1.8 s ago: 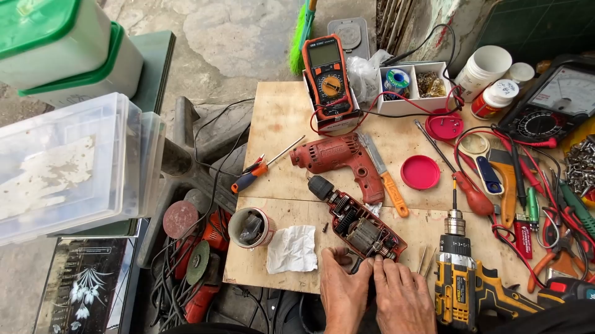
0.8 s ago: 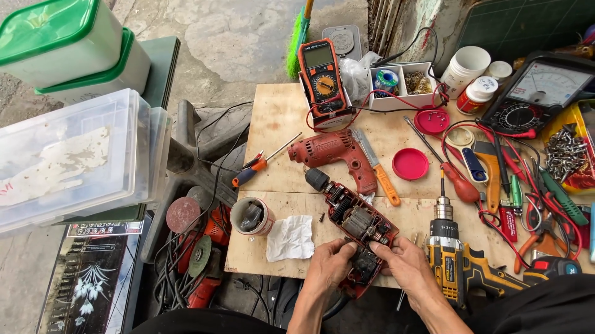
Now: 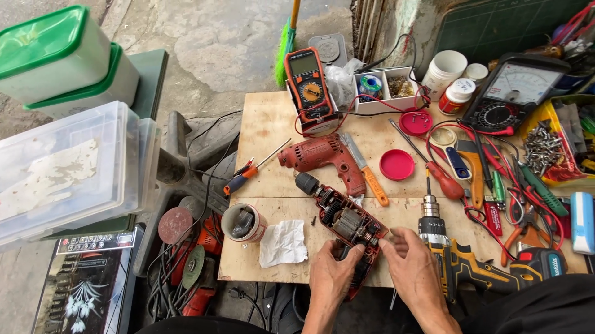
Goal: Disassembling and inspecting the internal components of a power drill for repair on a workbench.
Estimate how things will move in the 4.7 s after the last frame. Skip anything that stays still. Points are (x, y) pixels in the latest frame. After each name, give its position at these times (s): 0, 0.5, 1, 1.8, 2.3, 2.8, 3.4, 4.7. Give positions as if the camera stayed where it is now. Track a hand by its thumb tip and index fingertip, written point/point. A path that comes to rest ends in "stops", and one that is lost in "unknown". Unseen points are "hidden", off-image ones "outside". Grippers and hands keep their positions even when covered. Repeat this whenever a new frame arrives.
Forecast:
opened red drill with exposed motor: (350, 225) (350, 224) (350, 226) (346, 223) (347, 223) (348, 225) (350, 221) (366, 235)
left hand: (362, 244)/(348, 245) (365, 239)/(340, 241) (360, 245)/(351, 242) (368, 231)/(341, 244) (370, 230)/(341, 243) (357, 241)/(343, 240) (365, 233)/(350, 242) (377, 214)/(366, 218)
right hand: (382, 244)/(391, 230) (375, 237)/(377, 219) (374, 235)/(374, 219) (375, 227)/(378, 227) (375, 225)/(376, 226) (386, 237)/(383, 229) (382, 230)/(378, 221) (376, 245)/(375, 218)

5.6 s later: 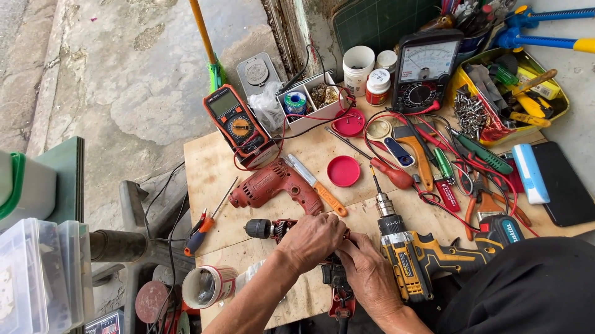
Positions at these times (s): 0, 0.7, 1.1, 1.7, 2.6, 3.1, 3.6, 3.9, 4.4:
left hand: (333, 232)/(335, 225) (332, 230)/(333, 228) (332, 227)/(328, 235) (326, 224)/(324, 232) (328, 227)/(328, 232) (329, 229)/(335, 221) (333, 231)/(334, 225) (334, 233)/(338, 218) (336, 230)/(333, 230)

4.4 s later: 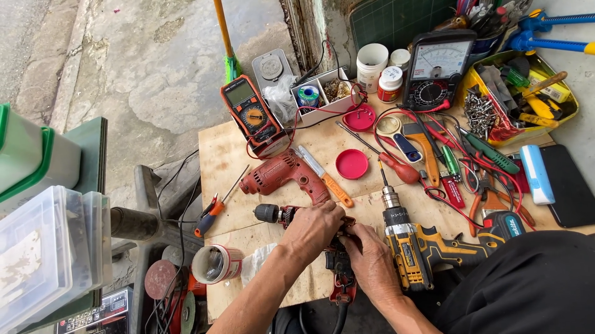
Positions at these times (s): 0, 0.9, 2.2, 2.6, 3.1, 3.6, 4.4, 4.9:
opened red drill with exposed motor: (336, 247) (328, 230) (319, 231) (317, 229) (318, 229) (317, 230) stops
left hand: (340, 218)/(337, 218) (334, 241)/(336, 226) (324, 238)/(324, 236) (324, 244)/(331, 232) (328, 246)/(336, 231) (327, 244)/(332, 234) stops
right hand: (340, 239)/(343, 232) (346, 243)/(346, 228) (342, 229)/(344, 221) (340, 223)/(346, 224) (339, 219)/(346, 221) (341, 223)/(345, 223) (345, 221)/(346, 221) (347, 221)/(347, 222)

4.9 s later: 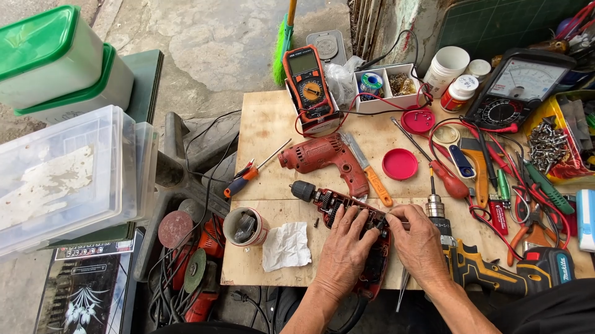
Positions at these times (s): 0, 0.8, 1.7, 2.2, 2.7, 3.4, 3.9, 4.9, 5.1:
left hand: (366, 237)/(375, 231) (382, 225)/(375, 214) (384, 220)/(384, 210) (382, 219)/(380, 213) (382, 217)/(373, 229) (378, 215)/(384, 222) (376, 212)/(381, 215) (391, 216)/(392, 217) (387, 217)/(387, 214)

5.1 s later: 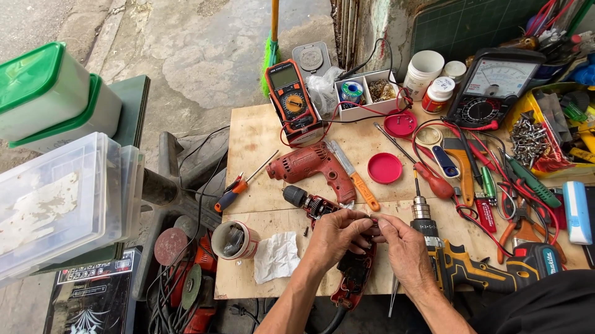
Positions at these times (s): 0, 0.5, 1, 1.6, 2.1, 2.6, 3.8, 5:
opened red drill with exposed motor: (346, 232) (346, 234) (347, 235) (353, 241) (358, 234) (360, 232) (358, 232) (359, 239)
left hand: (370, 222)/(370, 219) (368, 222)/(364, 219) (365, 230)/(363, 221) (368, 224)/(364, 216) (363, 219)/(360, 210) (366, 220)/(363, 211) (365, 220)/(360, 213) (369, 213)/(372, 205)
right hand: (381, 222)/(371, 213) (368, 233)/(370, 217) (368, 236)/(369, 218) (372, 255)/(385, 234) (382, 237)/(384, 213) (381, 231)/(374, 213) (377, 228)/(370, 216) (353, 269)/(377, 228)

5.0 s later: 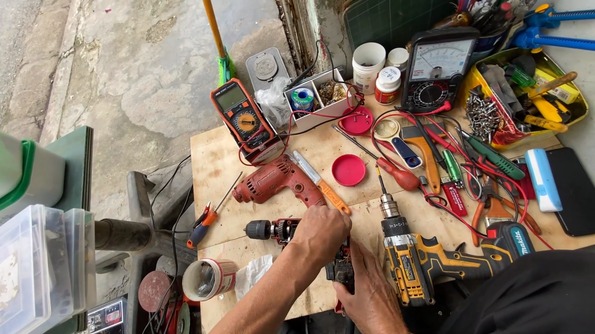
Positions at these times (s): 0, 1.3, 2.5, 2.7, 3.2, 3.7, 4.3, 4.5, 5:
opened red drill with exposed motor: (333, 252) (334, 253) (332, 250) (332, 250) (332, 249) (332, 249) (333, 248) (329, 242) (314, 249)
left hand: (337, 225)/(340, 215) (328, 226)/(326, 230) (338, 234)/(336, 224) (338, 233)/(337, 223) (338, 237)/(336, 227) (335, 235)/(337, 228) (333, 238)/(335, 227) (332, 240)/(330, 229) (294, 279)/(295, 268)
right hand: (333, 284)/(351, 236) (339, 285)/(351, 236) (338, 285)/(351, 237) (337, 287)/(352, 236) (338, 286)/(351, 236) (339, 286)/(352, 238) (346, 243)/(355, 228) (339, 228)/(337, 223) (335, 238)/(335, 232)

